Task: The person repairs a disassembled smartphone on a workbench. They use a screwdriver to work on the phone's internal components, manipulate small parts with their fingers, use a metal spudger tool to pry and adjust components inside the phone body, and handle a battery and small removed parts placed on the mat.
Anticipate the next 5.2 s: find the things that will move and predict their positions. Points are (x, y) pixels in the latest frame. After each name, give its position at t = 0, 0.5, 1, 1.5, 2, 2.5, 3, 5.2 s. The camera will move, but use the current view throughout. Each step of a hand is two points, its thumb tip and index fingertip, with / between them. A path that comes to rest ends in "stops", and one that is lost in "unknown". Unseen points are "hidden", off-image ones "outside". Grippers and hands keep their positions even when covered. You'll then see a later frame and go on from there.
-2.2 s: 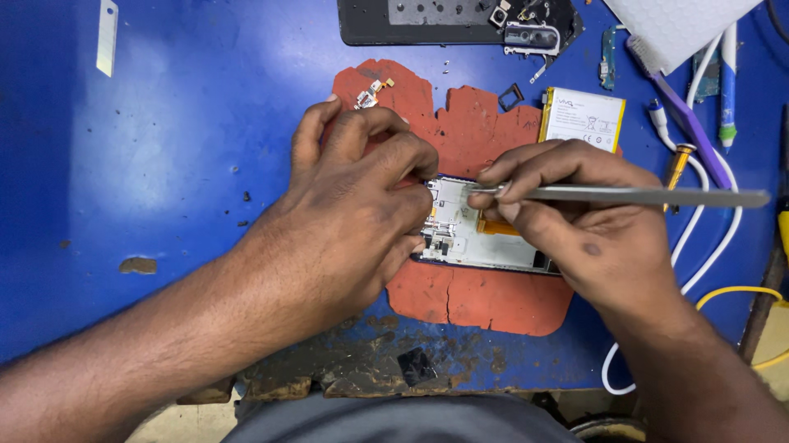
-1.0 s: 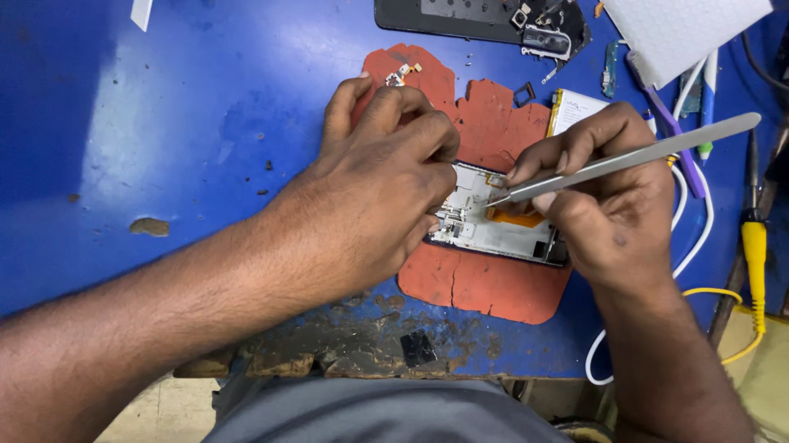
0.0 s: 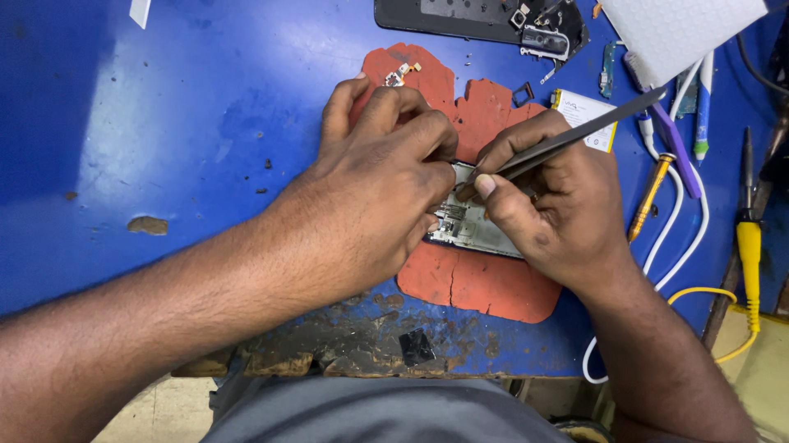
metal tweezers: (570, 137) (528, 133) (467, 70) (517, 174) (444, 67) (450, 68) (497, 63) hidden
opened smartphone body: (486, 219) (485, 230) (501, 218) (463, 228) (510, 220) (511, 219) (512, 217) (530, 215)
left hand: (419, 217)/(420, 206) (420, 212)/(425, 199) (423, 213)/(418, 206) (419, 214)/(417, 211) (426, 218)/(412, 216) (428, 217)/(416, 218) (428, 218)/(416, 219) (433, 225)/(431, 213)
right hand: (484, 177)/(497, 168) (462, 181)/(474, 171) (452, 157)/(451, 144) (464, 198)/(470, 185) (446, 156)/(450, 141) (447, 158)/(447, 143) (468, 139)/(458, 136) unknown

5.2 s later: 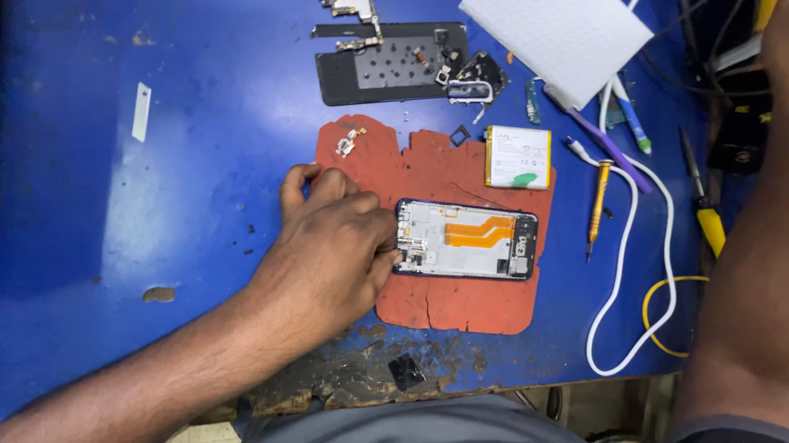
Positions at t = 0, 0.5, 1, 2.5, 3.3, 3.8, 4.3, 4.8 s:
metal tweezers: hidden hidden hidden (504, 245) (508, 229) stops
opened smartphone body: (466, 240) (468, 239) (468, 239) (437, 241) (441, 245) stops

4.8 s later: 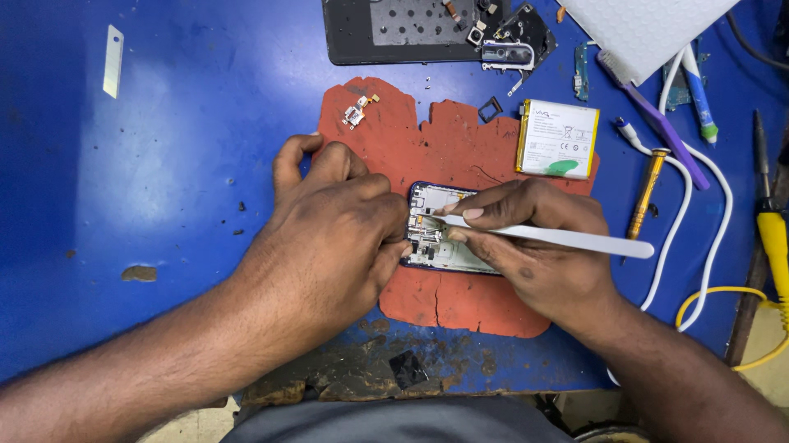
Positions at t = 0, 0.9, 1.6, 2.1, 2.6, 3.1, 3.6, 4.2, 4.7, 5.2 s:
metal tweezers: (542, 235) (540, 223) (540, 223) (543, 226) (542, 221) (530, 170) (683, 106) (705, 158) (605, 241) hidden
opened smartphone body: (461, 242) (467, 242) (463, 240) (458, 233) (460, 227) (474, 225) (485, 225) (497, 235) (500, 243) (470, 262)
left hand: (399, 248)/(386, 243) (397, 249)/(387, 244) (395, 247)/(385, 244) (395, 243)/(385, 240) (393, 240)/(383, 239) (390, 242)/(389, 240) (392, 245)/(386, 242) (406, 252)/(395, 240) (408, 247)/(397, 235) (361, 246)/(375, 224)
right hand: (463, 234)/(487, 225) (469, 228)/(489, 219) (471, 227)/(484, 215) (476, 231)/(472, 214) (474, 224)/(472, 209) (480, 208)/(460, 198) (617, 120)/(636, 95) (713, 223)/(719, 187) (623, 297)/(640, 278) (523, 284)/(528, 257)

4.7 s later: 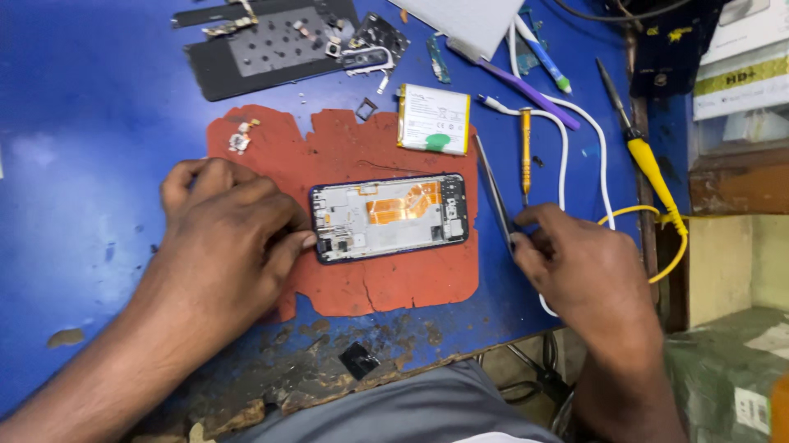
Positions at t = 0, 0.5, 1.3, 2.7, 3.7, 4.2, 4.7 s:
metal tweezers: (497, 197) hidden hidden (476, 163) stops
flat metal blade: outside outside outside (355, 219) stops
opened smartphone body: (390, 218) (367, 241) (343, 248) (346, 222) stops
left hand: (308, 242)/(296, 234) (264, 252)/(270, 229) (246, 260)/(259, 230) (293, 245)/(290, 223) stops
right hand: (518, 239)/(526, 219) (375, 239)/(367, 215) outside (343, 212)/(326, 195) (350, 210)/(325, 192) (344, 208)/(323, 191) (343, 206)/(329, 192)

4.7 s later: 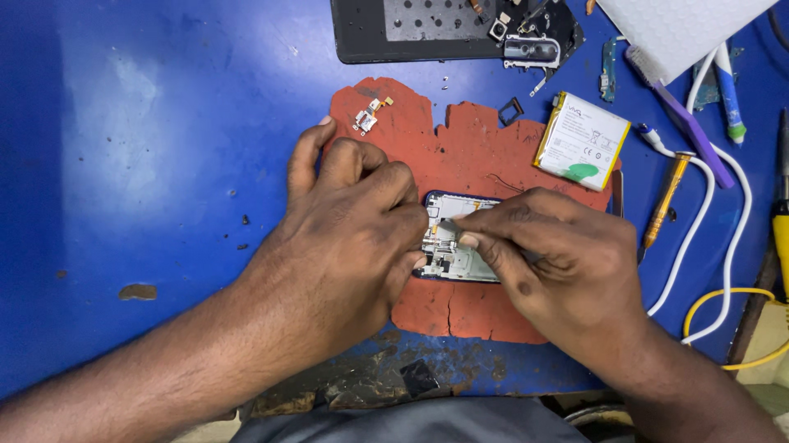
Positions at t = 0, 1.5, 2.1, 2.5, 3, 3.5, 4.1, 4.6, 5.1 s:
flat metal blade: (449, 228) (449, 230) (460, 239) (451, 240) (452, 236) (458, 238) (463, 241) (460, 253) (486, 235)
opened smartphone body: (469, 250) (466, 251) (476, 248) (472, 255) (472, 257) (482, 262) (486, 265) (482, 256) (497, 259)
left hand: (408, 263)/(414, 237) (403, 260)/(413, 240) (419, 263)/(418, 246) (411, 270)/(413, 244) (412, 267)/(414, 244) (435, 240)/(431, 222) (444, 243)/(435, 223) (432, 237)/(418, 227) (424, 262)/(429, 258)
right hand: (474, 234)/(465, 216) (467, 246)/(465, 224) (477, 252)/(468, 230) (471, 253)/(465, 233) (472, 248)/(467, 230) (470, 247)/(466, 230) (478, 249)/(469, 234) (480, 255)/(471, 244) (506, 239)/(505, 224)

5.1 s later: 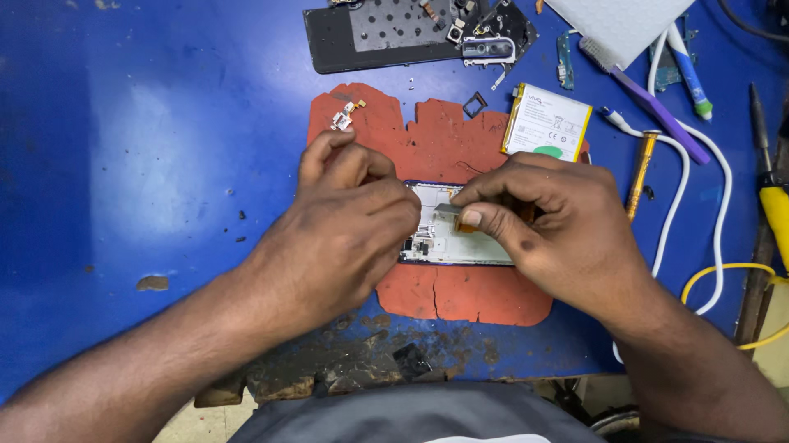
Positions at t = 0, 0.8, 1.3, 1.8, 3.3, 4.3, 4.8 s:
flat metal blade: (449, 212) (436, 215) (473, 196) (444, 218) (696, 109) (722, 204) (739, 264)
gold precision screwdriver: (640, 180) (640, 180) (640, 180) (640, 180) (640, 180) (660, 180) (547, 252)
opened smartphone body: (462, 234) (459, 235) (475, 225) (460, 231) (483, 234) stops
left hand: (394, 239)/(397, 233) (406, 248)/(398, 248) (392, 216)/(387, 202) (392, 245)/(391, 228) (231, 46)/(247, 37) outside unknown
right hand: (467, 213)/(465, 200) (455, 219)/(449, 207) (488, 197)/(474, 185) (464, 222)/(455, 209) (715, 123)/(713, 119) (648, 201)/(710, 141) (536, 271)/(611, 230)

